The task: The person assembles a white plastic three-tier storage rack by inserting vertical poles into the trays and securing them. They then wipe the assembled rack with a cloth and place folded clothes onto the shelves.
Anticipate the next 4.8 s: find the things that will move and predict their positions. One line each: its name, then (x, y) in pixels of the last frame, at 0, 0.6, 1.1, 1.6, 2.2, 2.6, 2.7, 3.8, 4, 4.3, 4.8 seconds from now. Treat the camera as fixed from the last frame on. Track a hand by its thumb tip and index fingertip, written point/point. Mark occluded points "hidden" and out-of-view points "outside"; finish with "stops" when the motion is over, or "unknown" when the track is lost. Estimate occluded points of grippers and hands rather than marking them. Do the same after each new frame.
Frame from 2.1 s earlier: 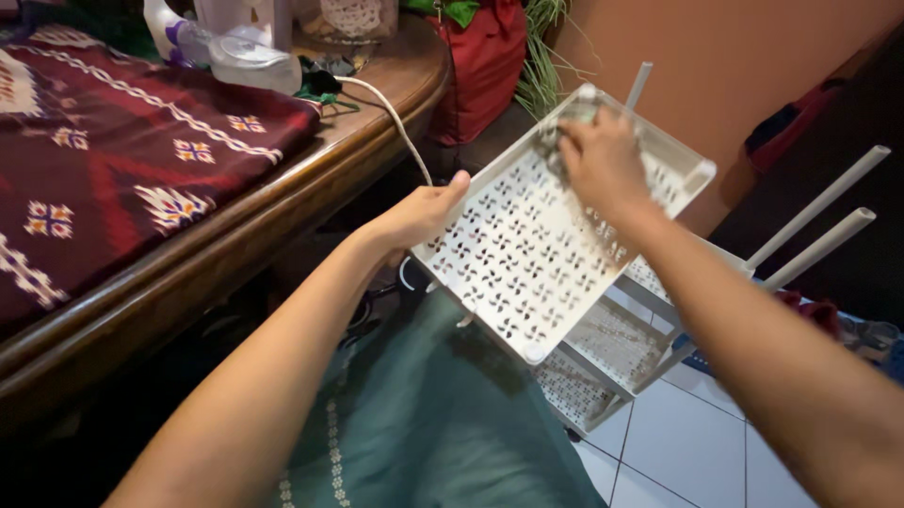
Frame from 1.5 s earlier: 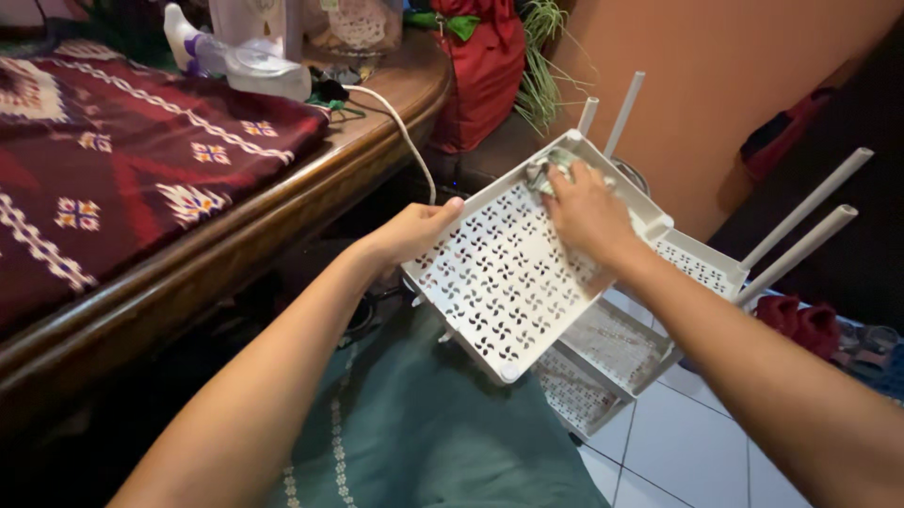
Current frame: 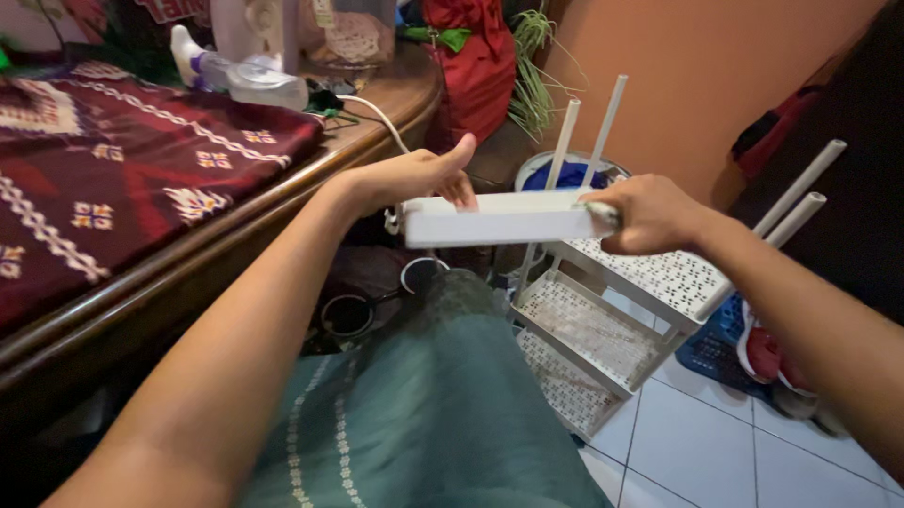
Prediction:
white perforated plastic tray: (506, 220) (501, 251) (482, 245) (502, 131) (482, 136) (487, 179) (482, 188) (460, 76) (478, 59) (504, 115) (420, 172)
pale green wiping cloth: (603, 214) (443, 150) (419, 200) (410, 190) (469, 179) (429, 151) (470, 97) (506, 173) (497, 161) (430, 133) (288, 29)
left hand: (476, 144)/(470, 206) (426, 177)/(432, 206) (408, 190)/(421, 201) (373, 149)/(407, 159) (366, 161)/(409, 169) (380, 172)/(406, 185) (377, 177)/(404, 190) (359, 133)/(402, 126) (377, 120)/(421, 112) (404, 147)/(429, 137) (324, 180)/(347, 182)
right hand: (610, 245)/(581, 211) (454, 130)/(445, 143) (415, 202)/(418, 183) (422, 233)/(408, 176) (477, 176)/(463, 136) (420, 144)/(422, 125) (466, 84)/(478, 75) (500, 182)/(524, 149) (473, 199)/(481, 146) (429, 190)/(395, 139) (236, 18)/outside

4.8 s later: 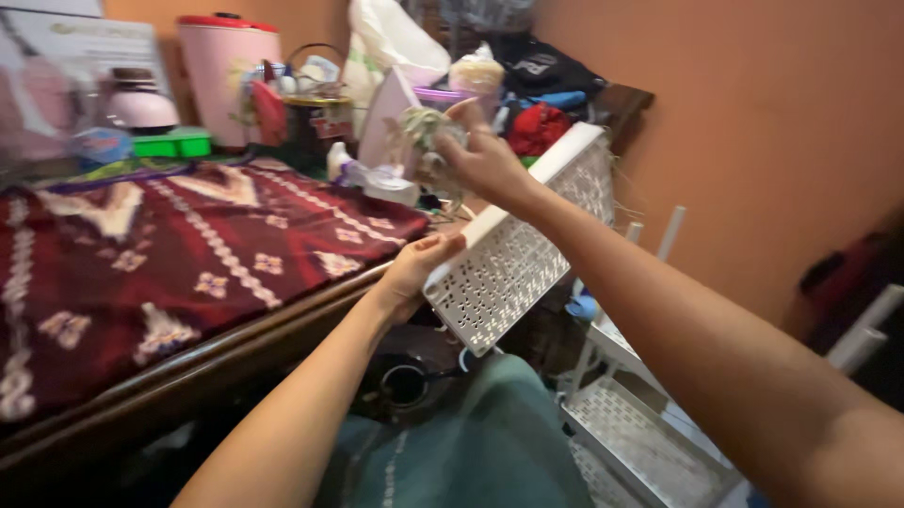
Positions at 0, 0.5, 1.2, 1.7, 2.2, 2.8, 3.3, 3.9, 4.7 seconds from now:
white perforated plastic tray: (525, 243) (527, 227) (727, 199) (746, 224) (754, 225) (759, 232) (750, 237) (756, 248) (747, 245)
pale green wiping cloth: (427, 144) (297, 220) (297, 220) (297, 220) hidden hidden hidden hidden hidden
white tiered rack with poles: (643, 416) (643, 416) (643, 416) (659, 391) (657, 380) (662, 379) (651, 380) stops
left hand: (460, 239)/(471, 244) (465, 259)/(446, 265) (648, 194)/(624, 179) (613, 211)/(628, 222) (636, 190)/(666, 230) (655, 196)/(664, 225) (652, 204)/(637, 227) (649, 216)/(638, 232) (648, 209)/(646, 240)
right hand: (439, 140)/(446, 128) (409, 222)/(380, 208) (798, 233)/(808, 213) (789, 271)/(814, 258) (786, 276)/(820, 267) (789, 293)/(824, 288) (841, 286)/(833, 290) (881, 294)/(869, 310) (881, 304)/(835, 317)

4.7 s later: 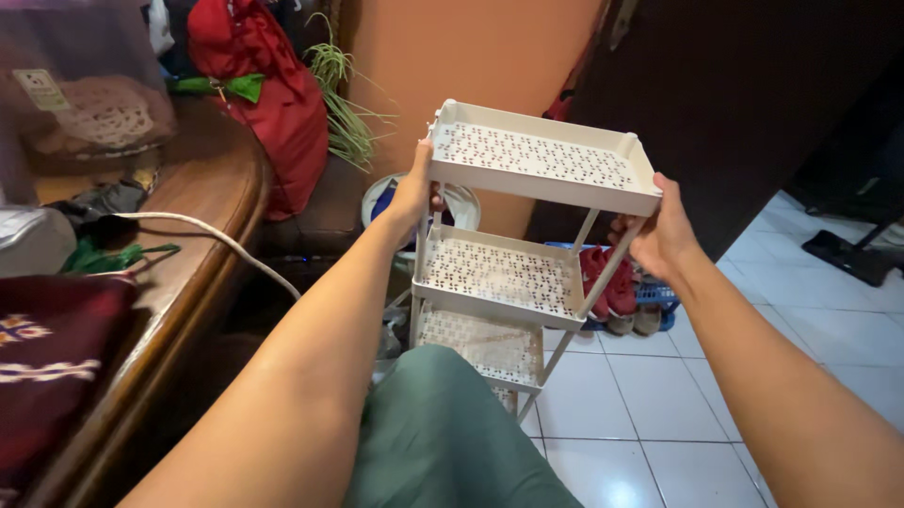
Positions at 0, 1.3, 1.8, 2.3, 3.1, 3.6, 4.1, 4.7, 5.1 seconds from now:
white perforated plastic tray: (540, 155) (544, 160) (560, 146) (538, 141) (542, 149) (546, 147) (545, 142) stops
white tiered rack with poles: (489, 325) (509, 317) (517, 300) (503, 309) stops
left hand: (425, 142)/(436, 180) (468, 174)/(472, 209) (528, 204)/(521, 201) (468, 184)/(485, 189) (470, 191)/(479, 200) (476, 196)/(485, 207) (455, 186)/(482, 191) (473, 145)/(497, 181) (492, 158)/(490, 209)
right hand: (657, 179)/(628, 204) (659, 148)/(634, 161) (578, 174)/(561, 168) (589, 158)/(594, 155) (462, 167)/(456, 154) (468, 180)/(449, 163) (464, 174)/(448, 156) (473, 193)/(468, 131) (546, 157)/(523, 172)

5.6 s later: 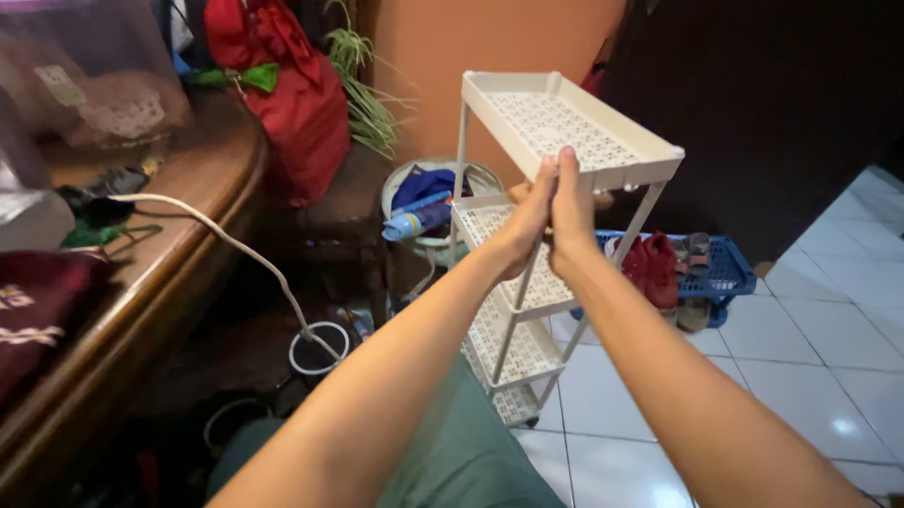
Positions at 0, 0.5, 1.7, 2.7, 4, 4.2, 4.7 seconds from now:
white perforated plastic tray: (568, 130) (547, 137) (520, 136) (502, 141) (488, 121) (488, 121) hidden
white tiered rack with poles: (520, 303) (500, 310) (492, 308) (480, 310) (476, 319) (476, 319) hidden
left hand: (548, 162)/(565, 181) (438, 139)/(406, 162) (416, 126)/(426, 161) (401, 159)/(426, 191) (377, 189)/(383, 181) (240, 177)/(251, 179) unknown
right hand: (570, 153)/(537, 174) (652, 160)/(619, 185) (639, 122)/(657, 119) (341, 80)/(350, 46) (242, 145)/(258, 141) outside/(17, 161) unknown

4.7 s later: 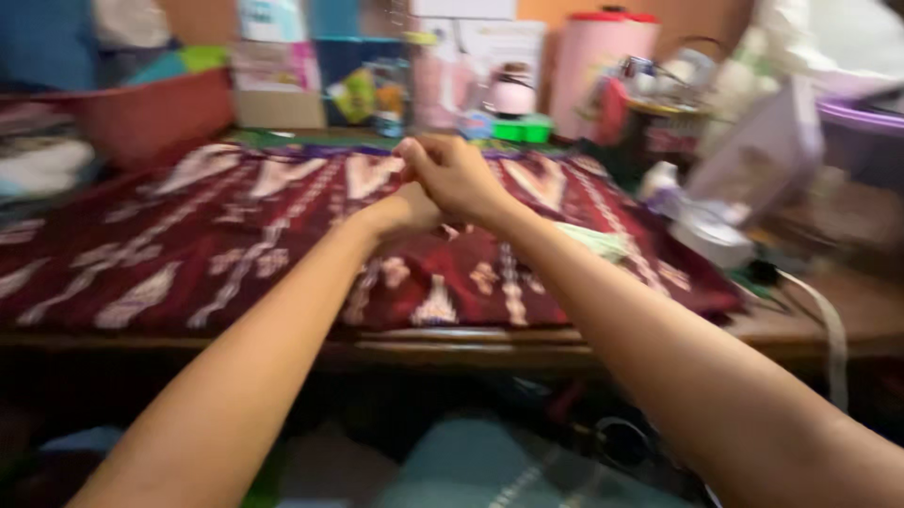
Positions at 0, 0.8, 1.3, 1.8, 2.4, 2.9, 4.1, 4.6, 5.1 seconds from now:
folded purple and cream-print clothes: hidden outside outside outside outside outside (73, 136) (293, 173) (311, 201)
left hand: (467, 212)/(472, 200) (8, 156)/(26, 159) outside outside outside outside outside (237, 165)/(245, 169) (223, 188)/(194, 182)
right hand: (404, 139)/(401, 147) (73, 178)/(78, 161) outside/(6, 131) outside outside outside (86, 132)/(76, 108) (312, 178)/(285, 149) (321, 164)/(307, 167)

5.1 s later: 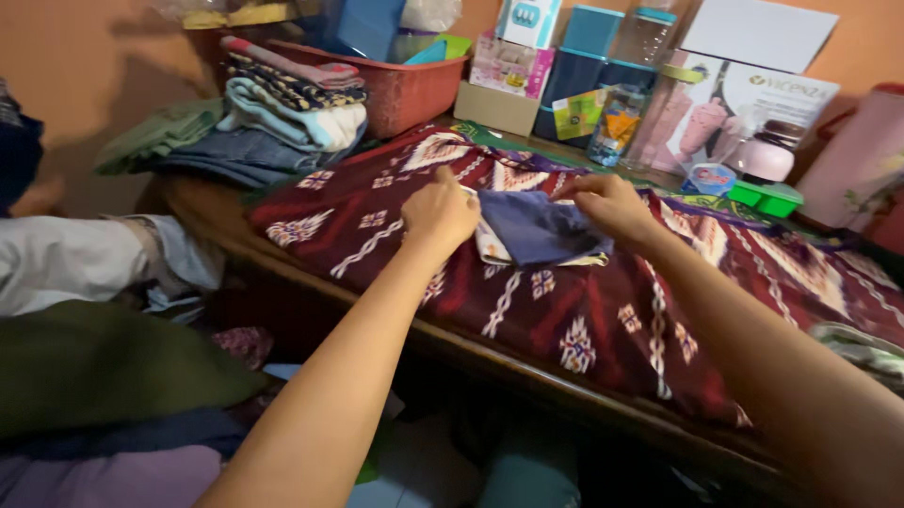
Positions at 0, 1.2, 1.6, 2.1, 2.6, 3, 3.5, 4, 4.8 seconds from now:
folded purple and cream-print clothes: (537, 229) (516, 212) (528, 207) (578, 193) (593, 221) (601, 233) (575, 233) (585, 225) (590, 225)
left hand: (471, 198)/(442, 184) (452, 238)/(459, 203) (467, 206)/(471, 179) (556, 126)/(529, 108) (518, 226)/(541, 223) (562, 218)/(544, 211) (547, 218)/(534, 204) (547, 190)/(539, 185) (565, 242)/(555, 218)
right hand: (583, 201)/(560, 198) (478, 242)/(468, 226) (546, 191)/(533, 188) (642, 141)/(641, 142) (627, 256)/(623, 248) (629, 223)/(622, 218) (601, 224)/(591, 214) (605, 201)/(615, 185) (580, 251)/(568, 228)

